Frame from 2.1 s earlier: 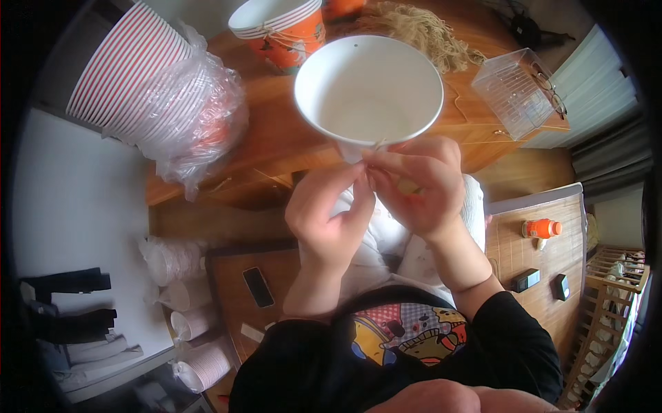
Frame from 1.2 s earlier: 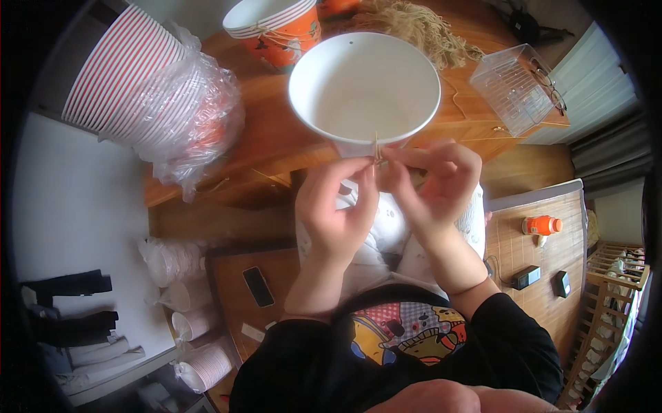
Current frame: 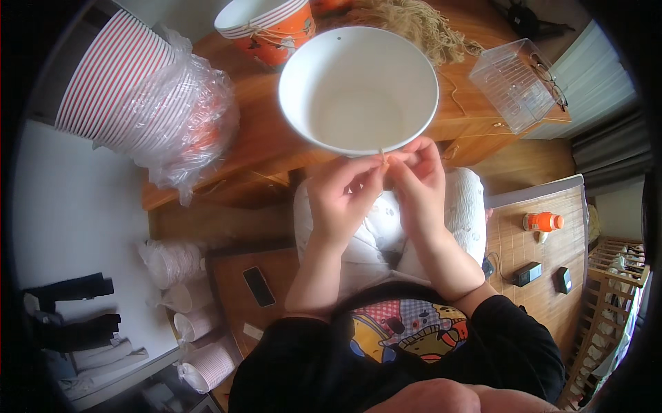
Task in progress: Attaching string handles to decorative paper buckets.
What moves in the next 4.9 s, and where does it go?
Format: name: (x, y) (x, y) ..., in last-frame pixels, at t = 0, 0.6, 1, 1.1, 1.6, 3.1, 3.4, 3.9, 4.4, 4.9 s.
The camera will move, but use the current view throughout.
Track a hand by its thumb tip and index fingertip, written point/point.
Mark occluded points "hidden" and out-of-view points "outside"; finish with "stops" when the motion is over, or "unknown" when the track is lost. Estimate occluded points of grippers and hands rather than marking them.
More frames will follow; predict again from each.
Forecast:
orange paper bucket with white interior: (358, 95) (358, 91) (359, 91) (358, 90) (358, 90) (356, 82) (355, 82) (363, 83) (372, 91) (379, 233)
piece of jute twine: (384, 161) (381, 160) (388, 177) (388, 180) (393, 181) (392, 178) (387, 174) (387, 190) (390, 216) (489, 287)
left hand: (378, 167)/(377, 159) (380, 170)/(382, 162) (384, 172)/(387, 171) (383, 172)/(384, 170) (384, 164)/(391, 167) (379, 149)/(391, 148) (372, 133)/(374, 152) (350, 144)/(375, 151) (379, 170)/(372, 149) (331, 298)/(323, 290)
right hand: (396, 159)/(407, 148) (392, 172)/(407, 157) (394, 197)/(423, 177) (395, 198)/(426, 176) (401, 192)/(427, 173) (398, 218)/(428, 212) (395, 233)/(425, 231) (393, 245)/(421, 238) (403, 269)/(413, 271) (502, 256)/(532, 242)

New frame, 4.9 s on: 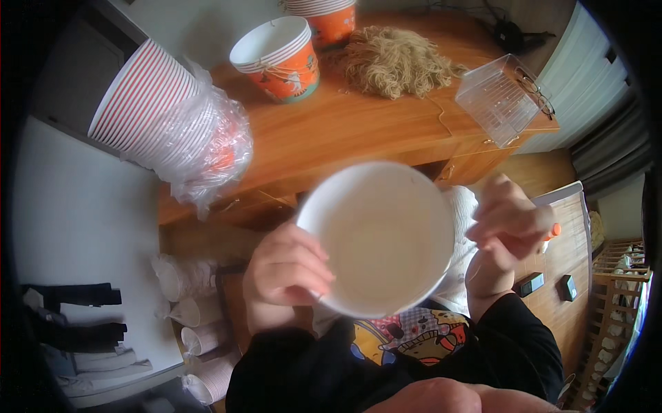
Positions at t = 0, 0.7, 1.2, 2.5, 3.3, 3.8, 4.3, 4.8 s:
orange paper bucket with white interior: (374, 237) (339, 255) (389, 98) (391, 109) stops
piece of jute twine: (468, 277) (338, 240) (455, 110) (431, 132) (451, 118) (450, 118) (447, 109) (446, 108)
left hand: (332, 292)/(325, 285) (258, 223)/(269, 216) (307, 192)/(305, 182) (329, 176)/(345, 183) (426, 194)/(442, 196) (445, 214)/(444, 204) (411, 174)/(412, 181) (402, 158)/(401, 165)
right hand: (476, 249)/(505, 236) (427, 233)/(430, 227) (442, 167)/(441, 156) (456, 139)/(463, 119) (444, 197)/(452, 160) (442, 205)/(455, 127) (449, 176)/(449, 138) (446, 179)/(446, 155)

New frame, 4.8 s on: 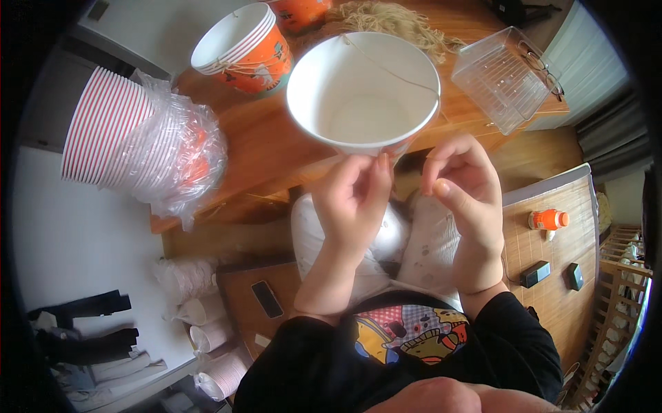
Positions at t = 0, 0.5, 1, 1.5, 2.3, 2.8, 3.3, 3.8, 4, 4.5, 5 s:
orange paper bucket with white interior: (363, 97) (363, 97) (363, 97) (363, 97) (366, 97) (379, 95) (373, 95) stops
piece of jute twine: (434, 93) (435, 91) (427, 88) (422, 87) (424, 92) (431, 86) (428, 102) (420, 109) (424, 110) (422, 112) (400, 116)
left hand: (382, 159)/(382, 166) (381, 156)/(382, 160) (377, 152)/(375, 158) (383, 152)/(376, 159) (375, 184)/(374, 181) (379, 173)/(375, 163) (398, 177)/(392, 168) (396, 169)/(392, 155) (395, 174)/(392, 158) (396, 178)/(395, 165) (374, 173)/(370, 163)
right hand: (435, 187)/(436, 155) (432, 192)/(437, 163) (408, 158)/(391, 129) (402, 154)/(382, 127) (419, 205)/(421, 190) (401, 175)/(402, 160) (410, 193)/(433, 173) (408, 177)/(429, 154) (409, 178)/(424, 159) (403, 180)/(443, 152) (385, 171)/(403, 134)

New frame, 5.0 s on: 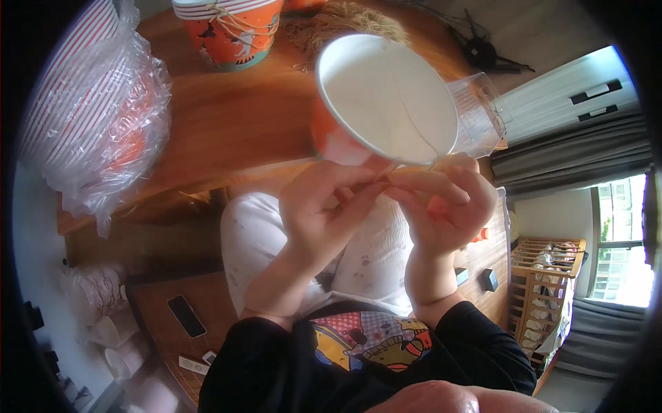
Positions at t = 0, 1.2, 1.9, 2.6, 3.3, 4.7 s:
piece of jute twine: (422, 136) (402, 133) stops
right hand: (390, 186)/(443, 158) (379, 193)/(399, 174) (385, 190)/(392, 173) (390, 181)/(411, 161) (390, 185)/(401, 167) (389, 186)/(438, 167)

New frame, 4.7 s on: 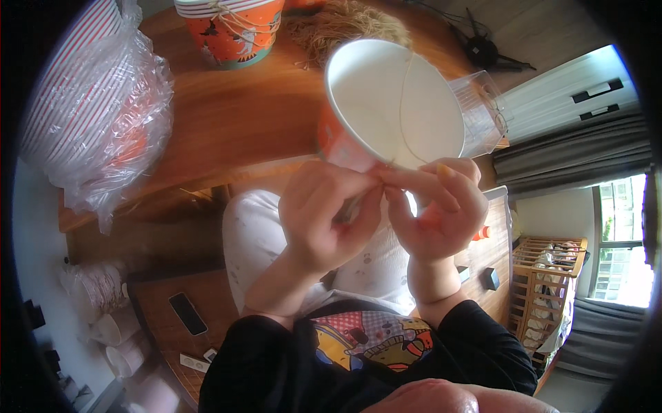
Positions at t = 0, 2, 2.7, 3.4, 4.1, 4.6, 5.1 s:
piece of jute twine: (402, 134) (435, 134) (436, 147) (431, 145) (416, 142) (398, 144) (396, 145)
left hand: (372, 188)/(371, 182) (393, 184)/(399, 173) (388, 174)/(393, 165) (386, 176)/(396, 180) (378, 200)/(380, 186) (369, 199)/(367, 185) (368, 192)/(366, 185)
right hand: (391, 182)/(439, 163) (396, 190)/(415, 178) (408, 201)/(428, 211) (400, 204)/(432, 213) (388, 194)/(400, 186) (386, 199)/(400, 191) (382, 201)/(404, 185)

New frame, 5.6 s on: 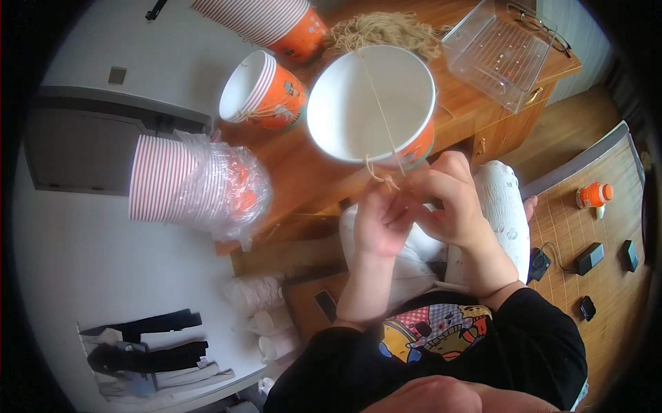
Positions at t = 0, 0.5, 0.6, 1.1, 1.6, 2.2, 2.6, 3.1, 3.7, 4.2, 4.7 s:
orange paper bucket with white interior: (372, 107) (369, 109) (371, 108) (371, 108) (373, 110) (374, 111) (377, 108) (380, 110) (345, 133) (219, 42) (227, 42)
piece of jute twine: (393, 148) (396, 153) (398, 152) (398, 151) (400, 149) (410, 146) (416, 144) (420, 145) (401, 145) (290, 32) (277, 46)
left hand: (381, 181)/(388, 181) (369, 171)/(375, 168) (366, 169)/(371, 167) unknown
right hand: (414, 199)/(405, 187) (425, 204)/(418, 200) (425, 204)/(418, 201) (426, 200)/(419, 196) (415, 197)/(416, 180) (417, 204)/(417, 192) (416, 208)/(412, 200) (414, 214)/(414, 209) (415, 206)/(411, 194) (414, 205)/(409, 195) (423, 205)/(421, 195)

